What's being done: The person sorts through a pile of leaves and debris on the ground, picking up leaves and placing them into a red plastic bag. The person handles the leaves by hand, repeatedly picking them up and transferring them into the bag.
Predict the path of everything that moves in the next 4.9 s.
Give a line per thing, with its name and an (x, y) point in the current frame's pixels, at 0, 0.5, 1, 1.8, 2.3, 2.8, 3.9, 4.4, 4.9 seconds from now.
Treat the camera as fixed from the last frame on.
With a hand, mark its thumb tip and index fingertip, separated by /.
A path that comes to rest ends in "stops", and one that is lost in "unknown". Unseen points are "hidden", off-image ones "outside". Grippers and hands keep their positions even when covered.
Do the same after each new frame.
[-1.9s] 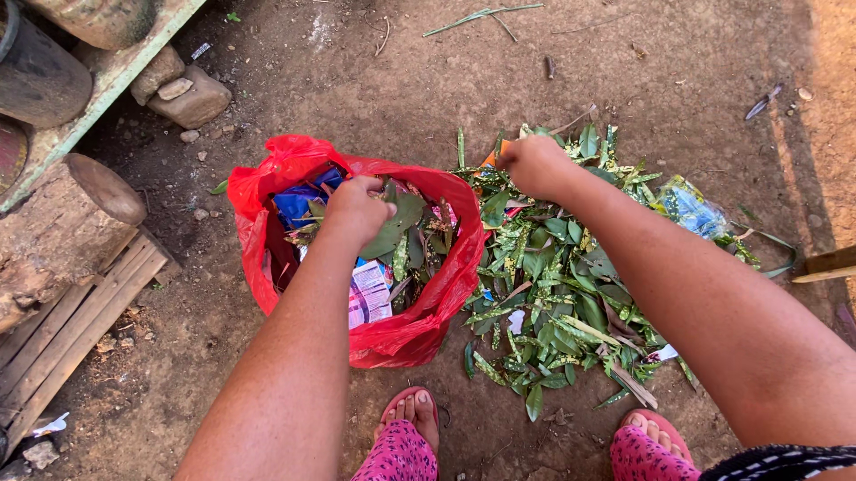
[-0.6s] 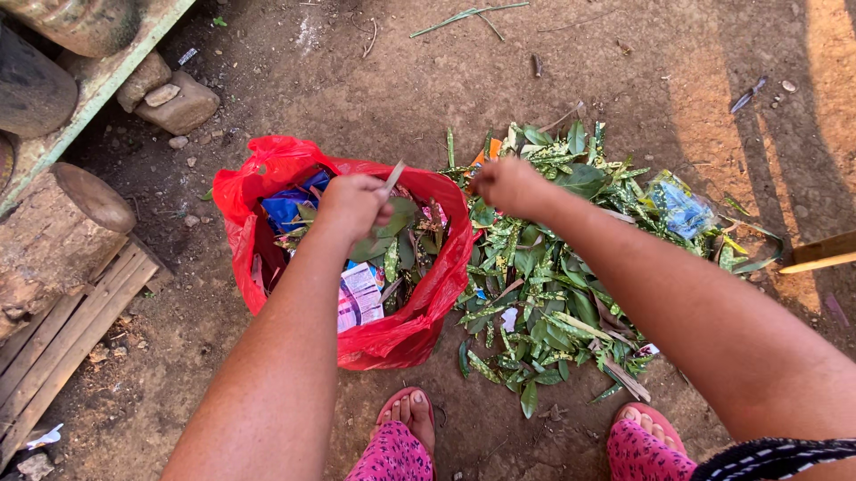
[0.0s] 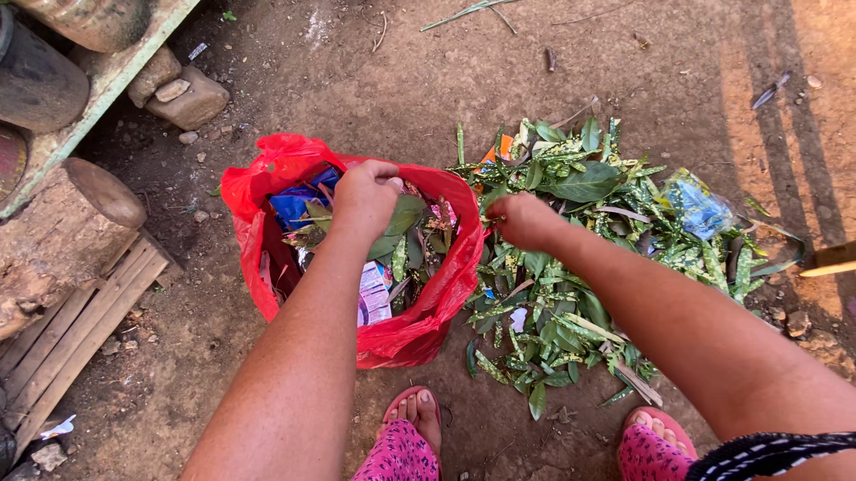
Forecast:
narrow speckled leaf: hidden (491, 171) (450, 158) (404, 228) stops
oval green leaf: hidden hidden hidden hidden (490, 151) (380, 200) hidden hidden hidden
left hand: (398, 182)/(393, 172) (462, 172)/(457, 149) (444, 174)/(448, 159) (390, 186)/(383, 174) (456, 162)/(449, 150) (389, 212)/(389, 191) (413, 183)/(401, 164) (428, 180)/(422, 164) (467, 185)/(468, 154)
right hand: (500, 228)/(484, 218) (498, 154)/(484, 143) (517, 171)/(505, 154) (563, 242)/(547, 226) (508, 154)/(494, 146) (408, 201)/(379, 177) (534, 233)/(510, 222) (531, 247)/(509, 234) (523, 199)/(499, 198)

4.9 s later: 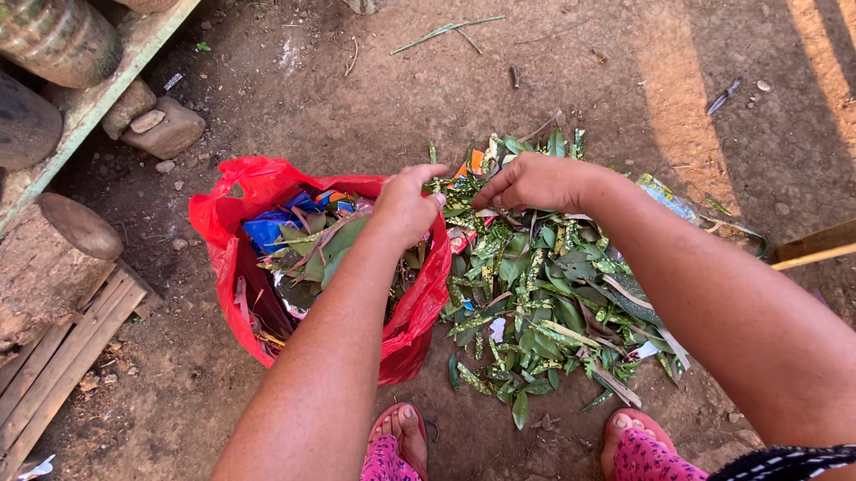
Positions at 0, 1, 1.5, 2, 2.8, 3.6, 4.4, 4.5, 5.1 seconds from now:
small yellowish leaf: hidden hidden (465, 170) (362, 224) hidden hidden hidden hidden hidden
broad olive green leaf: hidden hidden hidden hidden hidden hidden (457, 190) (428, 188) (351, 249)
left hand: (444, 196)/(443, 165) (352, 236)/(357, 212) (341, 244)/(352, 229) (336, 213)/(335, 203) (469, 156)/(473, 151) (494, 173)/(497, 160) (451, 178)/(461, 155) (423, 173)/(431, 154) (334, 211)/(336, 208)
right hand: (499, 207)/(476, 207) (526, 254)/(503, 247) (476, 165)/(469, 160) (387, 218)/(373, 210) (545, 239)/(526, 236) (542, 243)/(531, 243) (463, 174)/(446, 169) (443, 167)/(422, 157) (373, 212)/(364, 211)

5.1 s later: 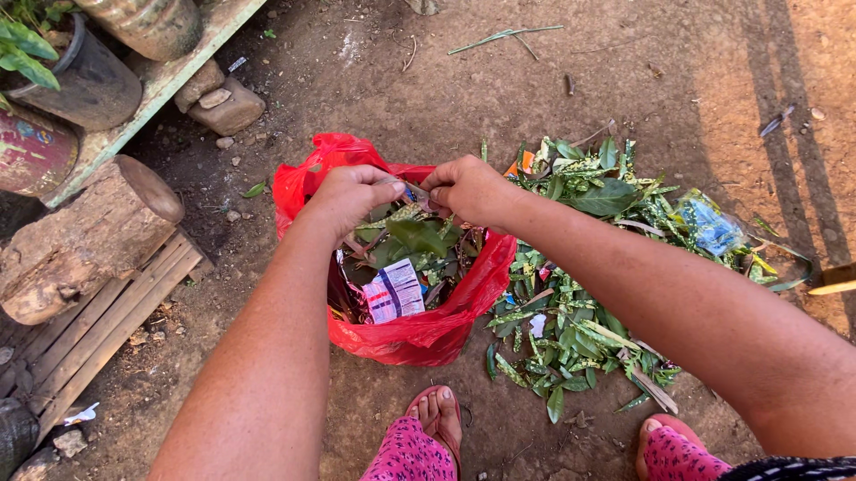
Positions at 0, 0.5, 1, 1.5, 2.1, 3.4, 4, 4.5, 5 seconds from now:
small dry leaf piece: (417, 196) (419, 166) hidden hidden hidden hidden hidden hidden hidden
dark dotted leaf: hidden hidden hidden hidden hidden (495, 185) (407, 204) stops
long tan dry strip: hidden hidden hidden hidden hidden hidden hidden (682, 303) (592, 152)
left hand: (399, 190)/(398, 189) (407, 140)/(413, 146) (394, 166)/(388, 168) (430, 174)/(411, 156) (571, 158)/(557, 142) (485, 161)/(479, 137) (499, 146)/(497, 130) (576, 184)/(575, 169) (598, 191)/(595, 187)
right hand: (434, 196)/(424, 195) (422, 173)/(410, 178) (432, 185)/(418, 188) (500, 191)/(493, 166) (642, 284)/(631, 283) (590, 226)/(579, 214) (666, 296)/(635, 274) (636, 238)/(626, 232) (617, 150)/(601, 134)

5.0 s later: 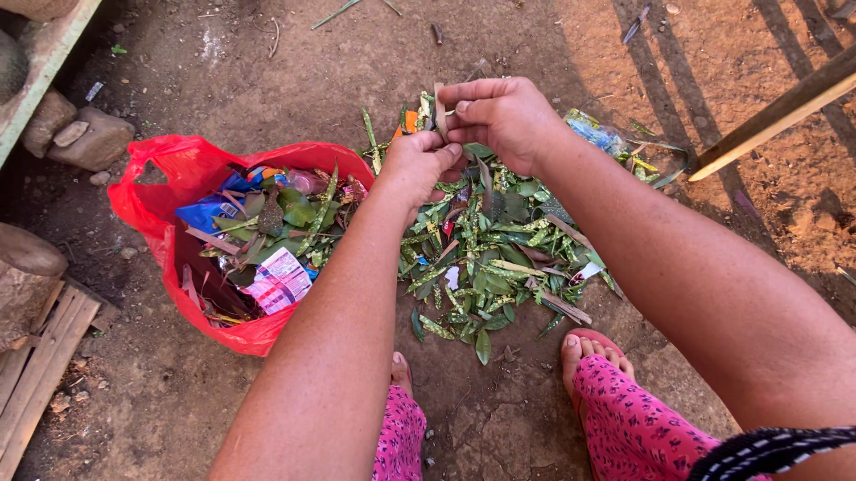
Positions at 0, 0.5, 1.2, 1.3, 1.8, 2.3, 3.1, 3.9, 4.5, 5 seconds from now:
long tan dry strip: (440, 114) (349, 108) (219, 168) (215, 195) hidden hidden hidden hidden hidden hidden
flat brown dry strip: hidden hidden hidden hidden hidden hidden (506, 198) (313, 146) hidden hidden
large dark green leaf: (568, 215) (568, 215) (568, 215) (568, 215) (568, 215) (568, 215) (568, 215) (568, 215) (522, 198) (485, 184)
left hand: (459, 151)/(460, 148) (368, 108)/(378, 116) (238, 187)/(243, 195) (230, 201)/(224, 217) (296, 163)/(291, 154) (409, 142)/(407, 133) (464, 169)/(457, 156) (308, 153)/(301, 138) (390, 140)/(387, 125) (468, 158)/(440, 127)
right hand: (459, 107)/(441, 94) (413, 155)/(399, 159) (338, 133)/(311, 134) (339, 134)/(316, 130) (399, 175)/(381, 160) (561, 234)/(540, 238) (515, 173)/(502, 168) (530, 177)/(510, 175) (577, 234)/(567, 230) (490, 147)/(478, 144)

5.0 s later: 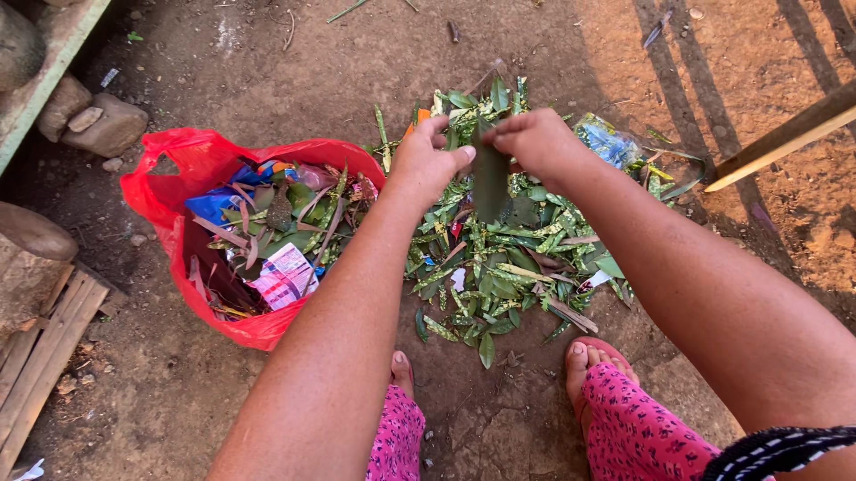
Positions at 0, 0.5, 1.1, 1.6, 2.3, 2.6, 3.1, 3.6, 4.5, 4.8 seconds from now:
large dark green leaf: (490, 180) (339, 149) (323, 222) (313, 226) stops
small green leaf: hidden hidden hidden hidden (487, 211) (445, 148) (319, 163) (324, 172) (335, 189) (335, 189)
long speckled leaf: hidden hidden hidden hidden hidden hidden hidden hidden (436, 160) (376, 127)
left hand: (473, 153)/(445, 119) (369, 160)/(345, 108) (334, 188)/(307, 155) (441, 152)/(435, 133) (449, 175)/(446, 158) (445, 158)/(437, 128) (308, 166)/(309, 153) (331, 141)/(336, 132) (436, 160)/(432, 143) (361, 150)/(367, 129)
right hand: (496, 142)/(484, 138) (374, 132)/(354, 123) (468, 186)/(453, 183) (525, 241)/(490, 224) (488, 203)/(478, 199) (453, 123)/(442, 125) (447, 188)/(440, 182) (511, 242)/(516, 245) (458, 131)/(439, 122) (474, 197)/(459, 195)

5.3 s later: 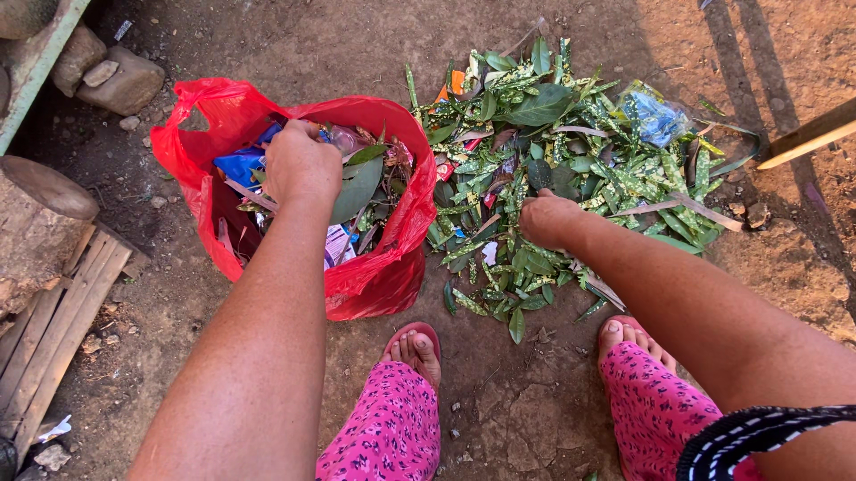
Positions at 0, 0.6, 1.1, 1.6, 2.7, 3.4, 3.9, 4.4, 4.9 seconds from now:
pointed speckled leaf: hidden hidden hidden hidden (508, 157) (468, 95) (350, 83) (355, 122) (359, 158)
rounded dark green leaf: (539, 174) (539, 174) (539, 174) (539, 174) (539, 174) (539, 174) (539, 174) (532, 177) (472, 83)
left hand: (326, 149)/(314, 131) (466, 121)/(460, 109) (380, 88)/(389, 92) (349, 127)/(341, 114) (497, 160)/(489, 152) (474, 114)/(470, 118) (346, 106)/(346, 101) (355, 101)/(351, 84) (450, 85)/(427, 74)
right hand: (533, 232)/(537, 233) (513, 169)/(497, 160) (450, 140)/(435, 130) (527, 222)/(503, 217) (531, 191)/(522, 174) (500, 192)/(509, 190) (538, 211)/(539, 209) (552, 196)/(541, 188) (503, 107)/(488, 89)

